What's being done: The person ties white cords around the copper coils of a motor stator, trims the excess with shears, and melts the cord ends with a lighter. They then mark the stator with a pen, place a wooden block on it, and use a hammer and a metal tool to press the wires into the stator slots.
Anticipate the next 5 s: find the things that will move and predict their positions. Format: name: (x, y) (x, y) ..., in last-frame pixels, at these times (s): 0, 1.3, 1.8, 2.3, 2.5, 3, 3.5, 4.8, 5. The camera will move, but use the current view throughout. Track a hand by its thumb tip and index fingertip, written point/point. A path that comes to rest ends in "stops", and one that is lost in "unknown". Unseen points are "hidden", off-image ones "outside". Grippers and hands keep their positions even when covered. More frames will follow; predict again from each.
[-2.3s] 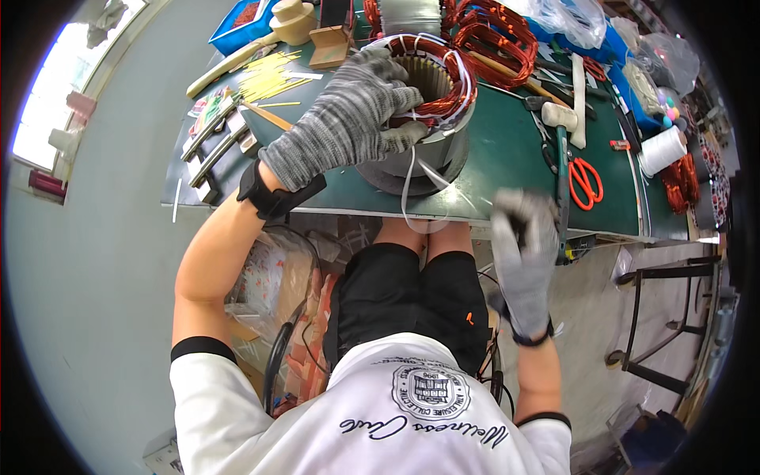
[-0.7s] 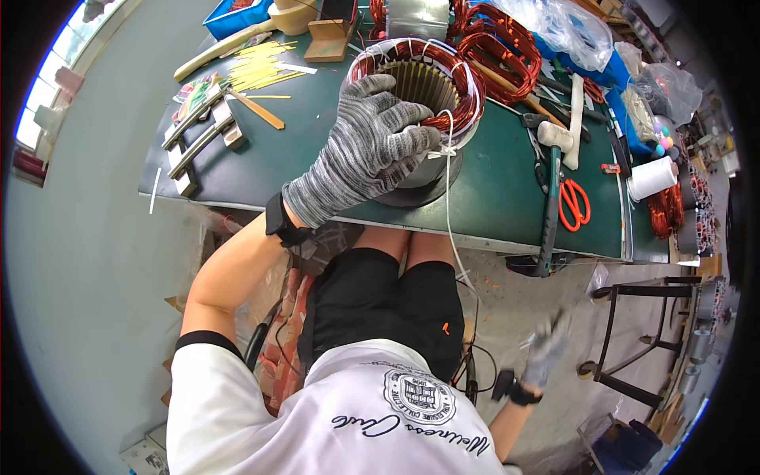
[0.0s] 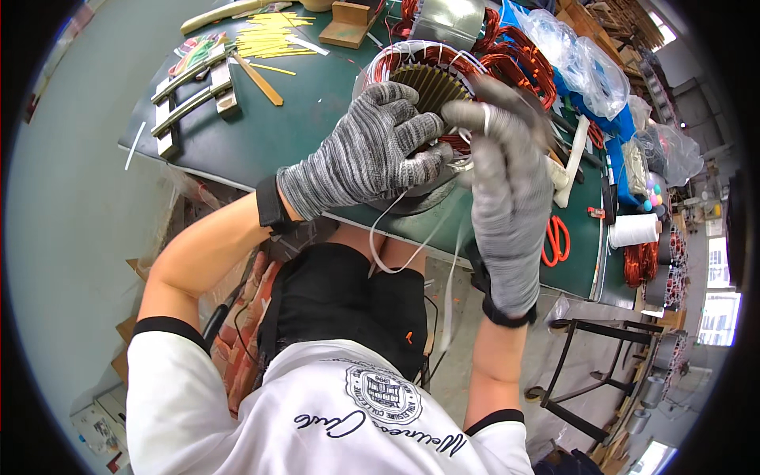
motor stator with copper coils: (425, 107) (431, 126) (443, 128) (444, 130) (431, 122) (434, 117) (429, 111) (434, 118) (438, 116)
white binding cord: (410, 255) (389, 225) (434, 218) (464, 232) (512, 224) (421, 224) (416, 230) (360, 201) (401, 202)
left hand: (421, 169)/(446, 156) (407, 147)/(430, 115) (421, 151)/(468, 76) (426, 150)/(435, 126) (420, 151)/(433, 125) (428, 154)/(443, 128) (429, 161)/(436, 128) (423, 156)/(441, 123) (417, 165)/(449, 120)
right hand: (507, 148)/(485, 119) (473, 239)/(482, 212) (505, 130)/(511, 97) (529, 245)/(529, 212) (557, 351)/(560, 336) (481, 168)/(482, 167) (509, 135)/(484, 125) (450, 179)/(469, 149) (466, 168)/(491, 146)

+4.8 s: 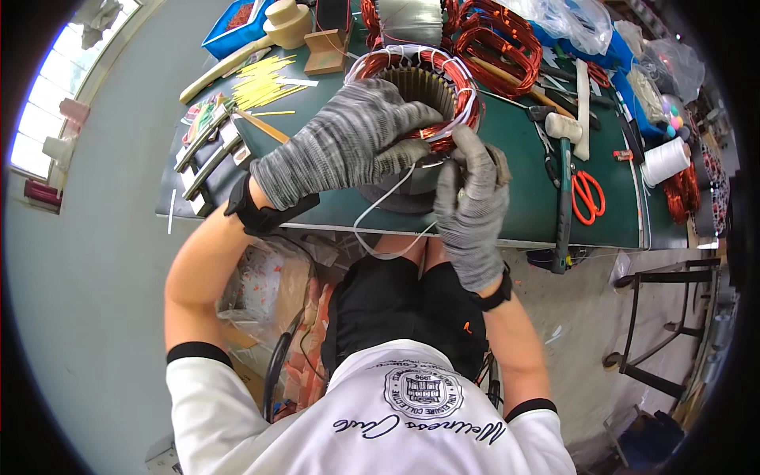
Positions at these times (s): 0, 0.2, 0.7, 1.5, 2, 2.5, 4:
white binding cord: (374, 208) (407, 199) (464, 166) (430, 205) (428, 174) (477, 183) (460, 168)
left hand: (419, 151)/(427, 115) (419, 161)/(434, 110) (436, 148)/(435, 121) (420, 155)/(422, 123) (434, 151)/(430, 112) (433, 153)/(427, 128) (428, 147)/(440, 114)
right hand: (454, 165)/(457, 131) (460, 150)/(474, 121) (489, 178)/(497, 138) (455, 155)/(468, 151) (490, 80)/(455, 72) (545, 212)/(505, 192) (486, 179)/(495, 138)

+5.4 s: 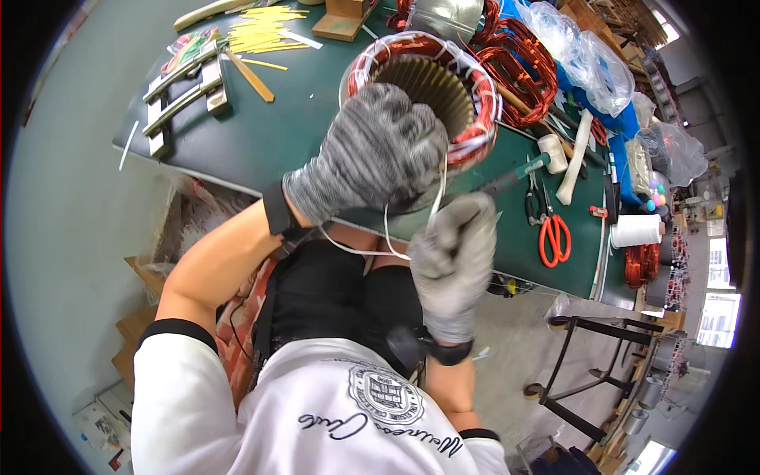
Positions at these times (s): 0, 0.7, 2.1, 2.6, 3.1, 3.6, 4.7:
motor stator with copper coils: (425, 109) (430, 142) (424, 107) (436, 112) (438, 113) (433, 114) (419, 109)
white binding cord: (398, 243) (356, 154) (384, 216) (434, 187) (485, 157) (527, 203) (414, 200)
left hand: (416, 169)/(433, 130) (460, 126)/(523, 115) (406, 178)/(431, 131) (436, 179)/(445, 132) (437, 157)/(453, 104) (423, 151)/(439, 129) (416, 166)/(429, 130)
right hand: (491, 216)/(457, 205) (382, 202)/(368, 193) (472, 254)/(480, 233) (453, 191)/(521, 182) (515, 177)/(519, 148) (603, 305)/(587, 300) (506, 170)/(479, 157)

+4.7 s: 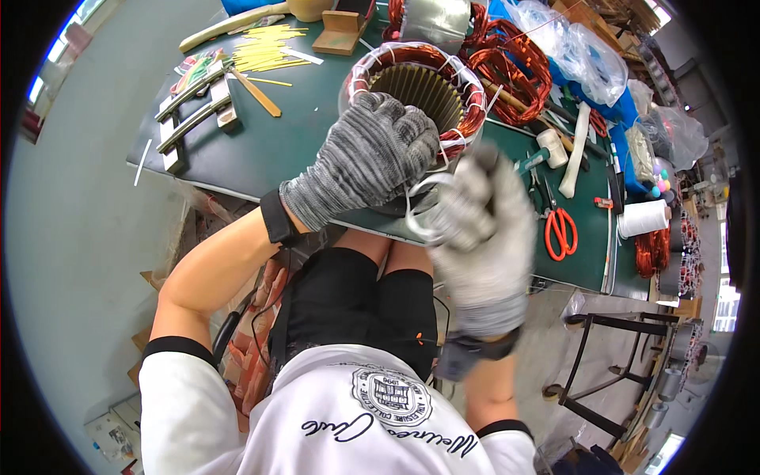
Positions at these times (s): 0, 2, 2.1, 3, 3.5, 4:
motor stator with copper coils: (416, 113) (425, 114) (428, 112) (432, 118) (427, 120) (437, 119)
white binding cord: (418, 202) (405, 201) (415, 202) (522, 213) (464, 205) (464, 205)
left hand: (416, 168)/(427, 132) (419, 153)/(439, 117) (424, 157)/(439, 123) (418, 152)/(432, 132) (400, 141)/(416, 126) (428, 160)/(431, 132)
right hand: (501, 163)/(473, 153) (448, 182)/(481, 134) (447, 173)/(470, 127) (583, 307)/(588, 292) (567, 288)/(577, 285) (584, 285)/(588, 286)

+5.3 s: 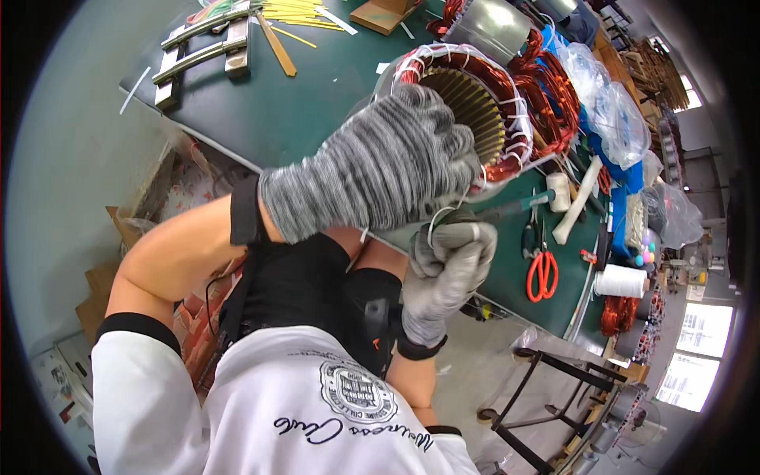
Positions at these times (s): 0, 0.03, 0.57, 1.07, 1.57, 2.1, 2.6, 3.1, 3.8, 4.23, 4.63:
white binding cord: (437, 216) (462, 228) (508, 208) (422, 201) (480, 242) (442, 219) (419, 203) (439, 197) (352, 233) (457, 228) (453, 235)
red lighter: (589, 256) (589, 256) (589, 256) (589, 256) (589, 256) (589, 256) (589, 256) (603, 248) (444, 166) (486, 217) (463, 207)
left hand: (443, 193)/(463, 157) (445, 196)/(464, 160) (482, 179)/(485, 153) (469, 175)/(472, 151) (467, 172)/(478, 146) (428, 166)/(453, 143) (429, 162)/(456, 132) (427, 232)/(436, 206) (431, 246)/(457, 215) (419, 301)/(453, 270) (416, 322)/(451, 296)
right hand: (488, 238)/(473, 225) (465, 246)/(457, 230) (533, 226)/(531, 238) (424, 211)/(467, 202) (511, 290)/(506, 280) (540, 408)/(547, 398) (599, 269)/(598, 253) (594, 245)/(599, 241) (469, 181)/(474, 145) (472, 220)/(493, 204) (443, 206)/(480, 183)

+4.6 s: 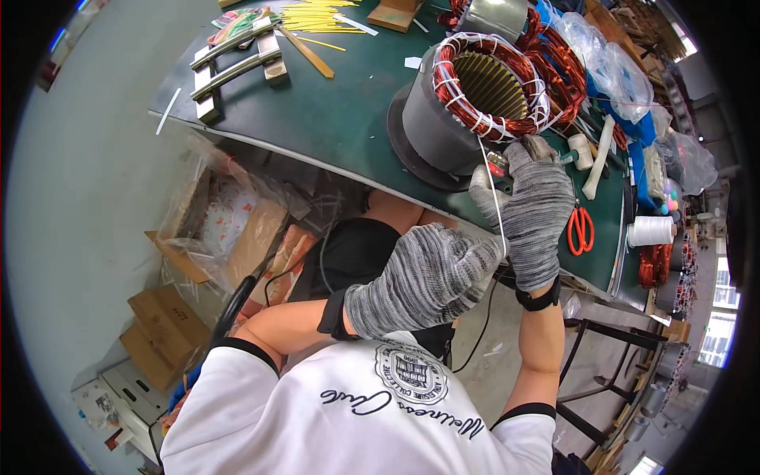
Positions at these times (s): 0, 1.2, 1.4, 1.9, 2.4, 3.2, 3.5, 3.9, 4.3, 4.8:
white binding cord: (494, 192) (289, 231) hidden hidden hidden hidden hidden hidden hidden hidden
red lighter: (498, 167) (507, 179) (494, 175) (512, 171) (516, 177) (540, 189) (521, 173) (513, 166) stops
flat bamboo stick: (310, 55) (310, 55) (310, 55) (305, 55) (331, 80) (423, 135) (424, 138) (423, 148) (424, 162) (425, 165)
left hand: (475, 278)/(503, 245) (210, 208)/(202, 187) (226, 167)/(211, 128) (353, 96)/(334, 87) (308, 109)/(298, 96) (353, 146)/(373, 115) (357, 151)/(377, 120) (348, 166)/(371, 127) (353, 180)/(376, 141) (357, 184)/(376, 148)

